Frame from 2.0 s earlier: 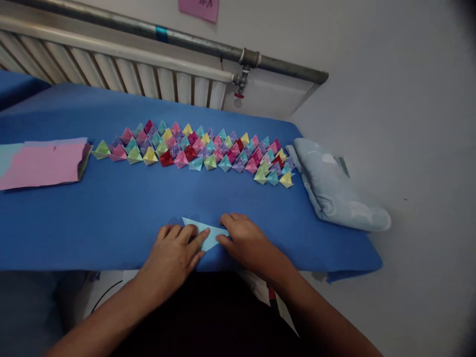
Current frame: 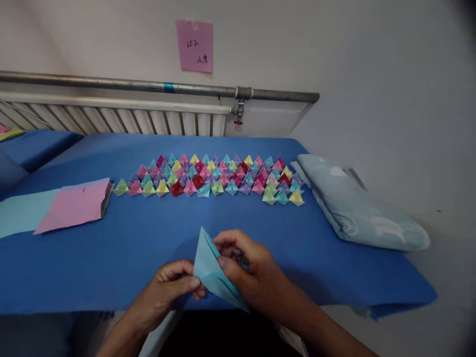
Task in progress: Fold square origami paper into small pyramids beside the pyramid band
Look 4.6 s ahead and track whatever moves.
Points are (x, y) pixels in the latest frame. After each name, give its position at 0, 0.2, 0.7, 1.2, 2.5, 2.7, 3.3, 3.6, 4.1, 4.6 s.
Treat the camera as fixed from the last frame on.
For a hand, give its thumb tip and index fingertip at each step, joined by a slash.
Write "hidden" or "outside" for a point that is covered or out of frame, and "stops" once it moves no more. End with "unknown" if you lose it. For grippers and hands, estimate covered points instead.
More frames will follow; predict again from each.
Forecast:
light blue origami paper: (213, 272) (214, 272) (219, 238) (216, 244) (204, 248) (206, 248) (209, 262) (214, 248) (215, 253) (214, 253)
left hand: (202, 277)/(201, 285) (204, 278)/(202, 285) (219, 252)/(209, 224) (204, 240)/(207, 226) (204, 233)/(202, 230) (205, 235)/(203, 233) (202, 232)/(199, 250) (210, 246)/(208, 240) (204, 253)/(218, 254) (200, 263)/(210, 252)
right hand: (222, 259)/(210, 245) (219, 269)/(207, 244) (223, 238)/(216, 239) (222, 234)/(216, 235) (222, 260)/(208, 231) (219, 249)/(216, 229) (214, 251)/(220, 255) (220, 240)/(220, 233) (227, 245)/(221, 246) (229, 261)/(219, 252)

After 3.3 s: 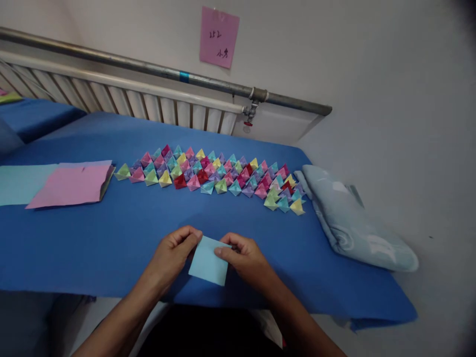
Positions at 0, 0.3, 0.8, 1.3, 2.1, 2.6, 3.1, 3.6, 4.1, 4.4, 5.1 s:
light blue origami paper: (210, 260) (215, 246) (214, 250) stops
left hand: (207, 229)/(200, 246) (212, 243)/(208, 237) (203, 249)/(216, 252) (198, 258)/(209, 249) (202, 251)/(206, 251) (201, 252)/(205, 248) (199, 247)/(201, 248) (199, 244)/(197, 249) (198, 245)/(196, 249) (197, 246)/(214, 240) (186, 260)/(205, 250)
right hand: (215, 249)/(220, 253) (222, 238)/(222, 232) (226, 244)/(220, 244) (227, 260)/(218, 250) (226, 259)/(220, 251) (227, 248)/(220, 246) (227, 242)/(223, 245) (226, 240)/(227, 245) (226, 240)/(227, 246) (227, 240)/(227, 242) (232, 242)/(229, 236)

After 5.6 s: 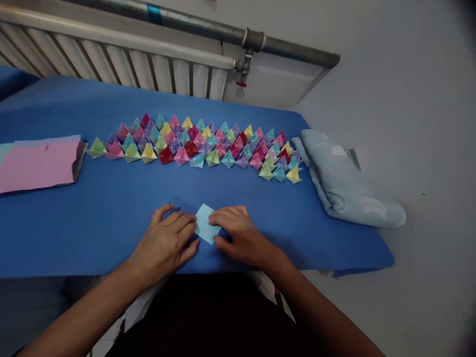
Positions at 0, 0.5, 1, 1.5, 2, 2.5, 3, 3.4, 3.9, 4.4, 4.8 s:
left hand: (197, 235)/(200, 228) (197, 227)/(199, 225) (195, 229)/(198, 225) (195, 231)/(198, 225) (192, 224)/(195, 223) (191, 222)/(192, 224) (193, 220)/(192, 224) (193, 220)/(189, 224) (192, 220)/(192, 218) (179, 236)/(196, 226) (200, 218)/(209, 214)
right hand: (218, 235)/(208, 228) (213, 233)/(207, 227) (213, 230)/(206, 225) (209, 225)/(205, 228) (206, 225)/(205, 225) (206, 221)/(208, 225) (206, 218)/(208, 223) stops

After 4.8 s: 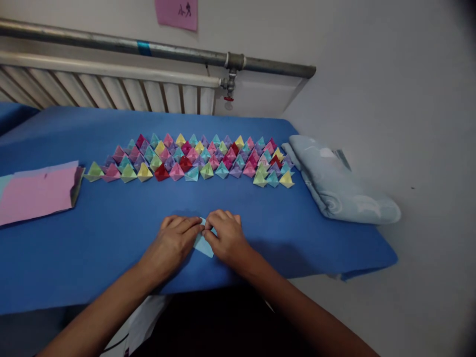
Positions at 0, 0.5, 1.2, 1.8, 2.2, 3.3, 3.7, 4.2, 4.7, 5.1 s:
light blue origami paper: (205, 238) (207, 235) (203, 225) (212, 225) (211, 245) (212, 236) stops
left hand: (197, 231)/(207, 226) (200, 229)/(207, 221) (202, 229)/(187, 233) (198, 227)/(205, 226) (200, 252)/(208, 248) (201, 237)/(198, 242) (201, 236)/(196, 243) (202, 237)/(196, 241) (204, 244)/(213, 241) (203, 245)/(213, 238)
right hand: (205, 230)/(207, 232) (226, 227)/(226, 223) (212, 236)/(211, 224) (222, 226)/(212, 227) (221, 249)/(211, 250) (224, 236)/(227, 244) (223, 236)/(228, 244) (224, 236)/(229, 243) (223, 237)/(229, 242) (230, 235)/(231, 235)

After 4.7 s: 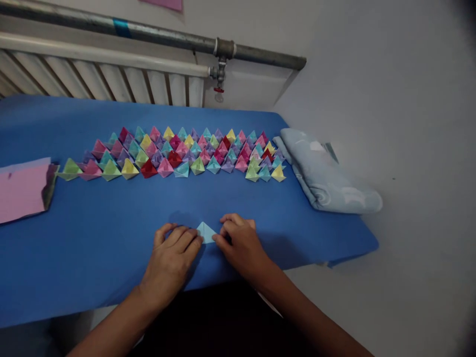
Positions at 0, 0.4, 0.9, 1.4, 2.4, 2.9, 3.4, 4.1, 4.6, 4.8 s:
left hand: (195, 244)/(204, 239) (195, 245)/(205, 236) (191, 240)/(198, 236) (189, 238)/(193, 236) (190, 252)/(203, 242) (170, 267)/(190, 245) (187, 257)/(204, 242) (189, 258)/(205, 242) (190, 257)/(204, 247) (191, 258)/(204, 249)
right hand: (216, 234)/(221, 239) (222, 231)/(223, 232) (208, 234)/(206, 233) (205, 228)/(209, 227) (204, 226)/(208, 225) (205, 225)/(207, 227) (211, 227)/(213, 226) (214, 239)/(208, 224) (207, 244)/(195, 235) (195, 254)/(193, 232)

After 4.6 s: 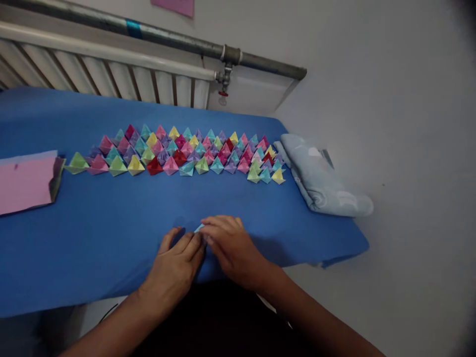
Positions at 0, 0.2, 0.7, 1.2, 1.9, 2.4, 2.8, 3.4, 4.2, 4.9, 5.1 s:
light blue origami paper: (202, 231) (205, 232) (207, 229) (209, 233) (211, 231) (214, 227) (213, 226) (213, 222) (209, 210) stops
left hand: (196, 252)/(208, 243) (196, 253)/(208, 245) (192, 254)/(209, 241) (190, 246)/(199, 237) (206, 235)/(207, 230) unknown
right hand: (212, 240)/(201, 231) (201, 250)/(198, 229) (206, 259)/(202, 233) (214, 247)/(207, 227) (239, 229)/(230, 219) (231, 235)/(226, 229) (218, 231)/(216, 216) (214, 227)/(212, 212) (210, 217)/(208, 193) (218, 215)/(211, 209) (217, 217)/(211, 210)

